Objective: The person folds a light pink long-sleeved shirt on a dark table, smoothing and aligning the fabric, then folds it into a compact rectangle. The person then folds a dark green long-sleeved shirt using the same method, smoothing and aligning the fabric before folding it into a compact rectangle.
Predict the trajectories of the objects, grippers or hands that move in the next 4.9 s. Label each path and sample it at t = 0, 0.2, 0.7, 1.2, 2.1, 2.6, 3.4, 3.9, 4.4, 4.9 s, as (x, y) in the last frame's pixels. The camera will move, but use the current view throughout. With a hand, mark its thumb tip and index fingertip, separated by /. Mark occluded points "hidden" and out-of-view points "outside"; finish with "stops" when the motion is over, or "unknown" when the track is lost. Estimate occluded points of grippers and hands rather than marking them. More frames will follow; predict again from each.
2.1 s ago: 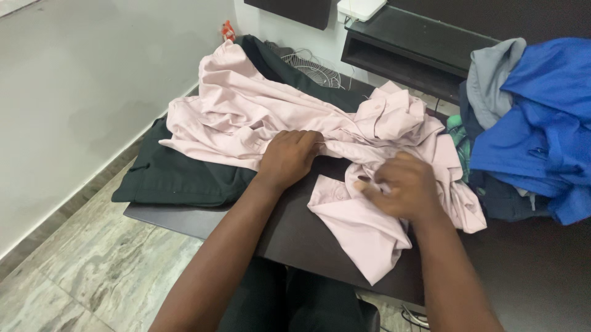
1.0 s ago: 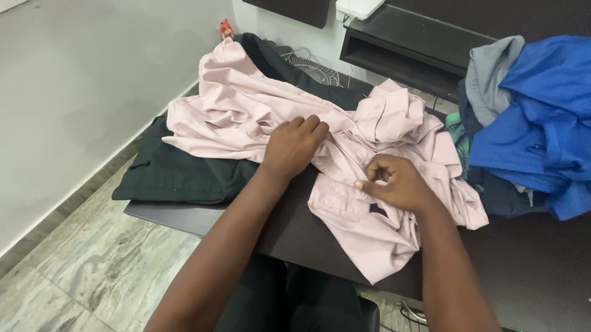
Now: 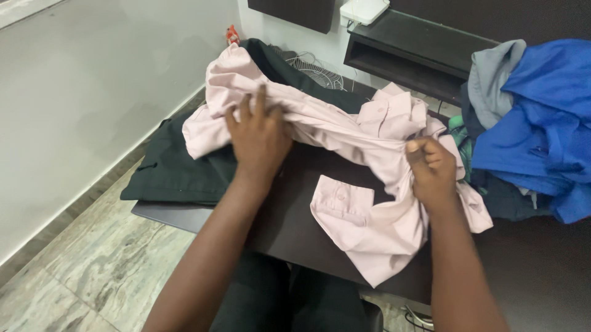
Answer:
light pink long-sleeved shirt: (340, 134) (335, 143) (338, 141) (337, 155) (343, 152) (338, 157) (339, 152) stops
left hand: (280, 124)/(274, 113) (261, 114)/(257, 107) (278, 119)/(261, 111) (293, 167)/(287, 149) (322, 168)/(326, 157) (268, 148)/(275, 138) (233, 60)/(227, 48) (243, 99)/(239, 79) (248, 95)/(213, 75) (235, 93)/(224, 80)
right hand: (408, 146)/(405, 151) (385, 181)/(385, 185) (424, 145)/(426, 140) (430, 149)/(427, 140) (409, 153)/(415, 145) (413, 159)/(404, 147) (406, 150)/(404, 145) (401, 154)/(404, 145) (393, 160)/(388, 145) (380, 167)/(378, 153)

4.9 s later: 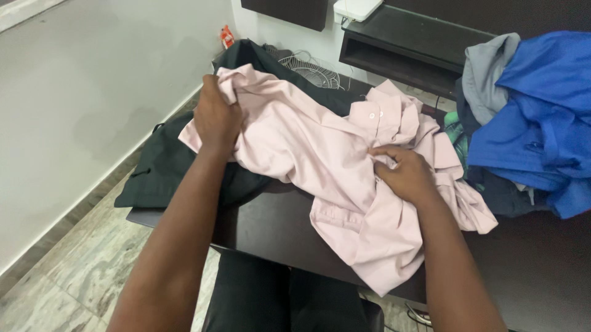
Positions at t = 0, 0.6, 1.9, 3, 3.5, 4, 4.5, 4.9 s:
light pink long-sleeved shirt: (331, 152) (321, 182) stops
left hand: (229, 96)/(217, 83) (210, 109)/(191, 104) (265, 60)/(254, 72) (182, 87)/(198, 92) (240, 92)/(235, 94) (225, 93)/(215, 89) (207, 87)/(210, 88) (244, 91)/(246, 109)
right hand: (376, 166)/(374, 152) (383, 201)/(365, 196) (386, 154)/(408, 120) (426, 145)/(439, 141) (415, 147)/(419, 140) (411, 140)/(411, 158) (428, 138)/(429, 128) (433, 132)/(425, 123)

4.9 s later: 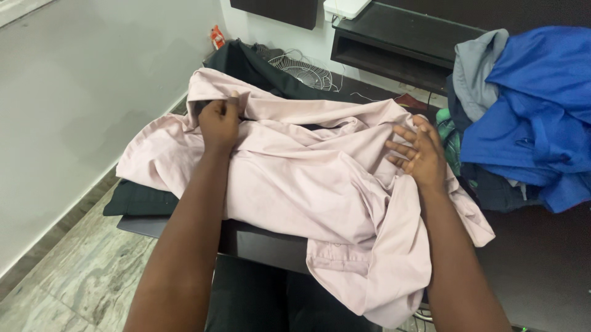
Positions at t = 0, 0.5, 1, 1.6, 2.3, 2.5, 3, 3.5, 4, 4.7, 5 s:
light pink long-sleeved shirt: (312, 183) (313, 184) (313, 195) (313, 190) (303, 182) stops
left hand: (233, 94)/(236, 112) (295, 111)/(284, 113) (358, 170)/(369, 161) (335, 126)/(333, 122) (311, 119)/(309, 117) (305, 118)/(303, 117) (297, 114)/(296, 112) (314, 124)/(309, 119) (309, 124)/(307, 117) (306, 126)/(305, 118) (304, 126)/(305, 118)
right hand: (424, 130)/(416, 121) (422, 130)/(405, 134) (423, 127)/(399, 133) (391, 158)/(384, 150) (440, 129)/(414, 138) (430, 136)/(417, 153) (404, 187)/(405, 162) (402, 183)/(401, 181) (428, 186)/(406, 175) (420, 186)/(409, 174) (427, 188)/(412, 180)

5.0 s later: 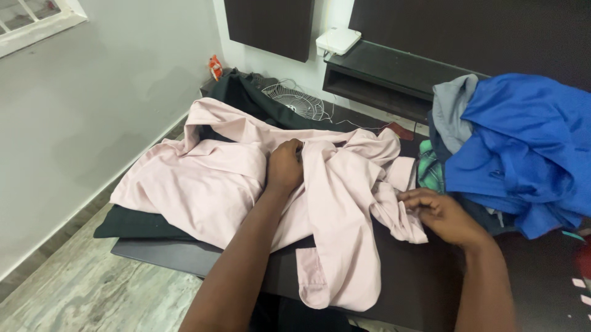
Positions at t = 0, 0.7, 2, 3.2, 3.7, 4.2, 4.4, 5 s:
left hand: (300, 153)/(301, 146) (298, 149)/(298, 144) (298, 152)/(298, 146) (314, 153)/(310, 149) (325, 168)/(319, 154) (316, 172)/(311, 160) (320, 159)/(311, 155) (311, 141)/(312, 137)
right hand: (415, 215)/(401, 206) (413, 202)/(409, 199) (425, 179)/(418, 169) (396, 194)/(407, 195) (378, 184)/(382, 180) (380, 170)/(388, 172) (380, 169)/(388, 170) (375, 174)/(403, 152)

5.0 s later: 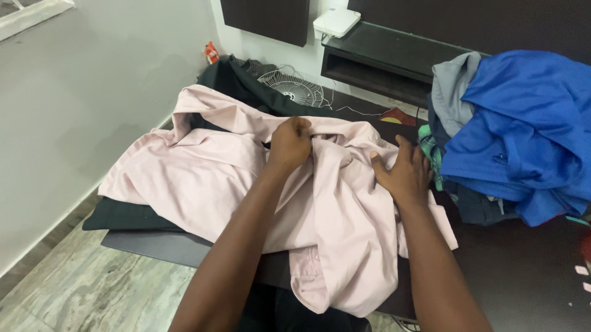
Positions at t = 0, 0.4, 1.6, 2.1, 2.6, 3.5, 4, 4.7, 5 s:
light pink long-sleeved shirt: (297, 192) (300, 196) (301, 197) (301, 194) (295, 189) (293, 181) (292, 181) (287, 168) (288, 159)
left hand: (304, 126)/(306, 122) (329, 144)/(324, 136) (328, 140)/(327, 134) (326, 138)/(316, 111) (308, 107)/(303, 95) (283, 151)/(281, 124) (269, 134)/(256, 128) (348, 197)/(339, 200) (314, 163)/(322, 164)
right hand: (373, 158)/(401, 136) (389, 149)/(397, 134) (389, 153)/(399, 130) (392, 170)/(383, 141) (390, 151)/(382, 147) (398, 163)/(408, 160) stops

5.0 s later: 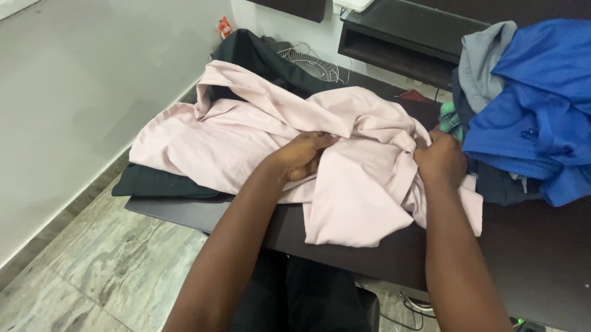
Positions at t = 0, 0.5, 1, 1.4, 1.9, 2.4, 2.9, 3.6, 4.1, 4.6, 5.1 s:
light pink long-sleeved shirt: (305, 134) (302, 133) (307, 145) (305, 148) (307, 146) (308, 147) (307, 145) (308, 151) stops
left hand: (332, 138)/(340, 139) (324, 143)/(334, 148) (321, 150)/(327, 151) (271, 138)/(283, 131) (251, 138)/(237, 141) (233, 74)/(235, 100) (176, 61)/(186, 49) (225, 122)/(217, 133) (178, 96)/(171, 99) (151, 116)/(138, 112) (182, 113)/(167, 101)
right hand: (417, 139)/(426, 138) (418, 136)/(427, 140) (418, 137)/(429, 138) (419, 137)/(429, 136) (417, 129)/(423, 129) (391, 144)/(399, 133) (446, 135)/(443, 131) (431, 132)/(438, 129) (450, 124)/(433, 133) (440, 133)/(432, 144) (444, 125)/(420, 136)

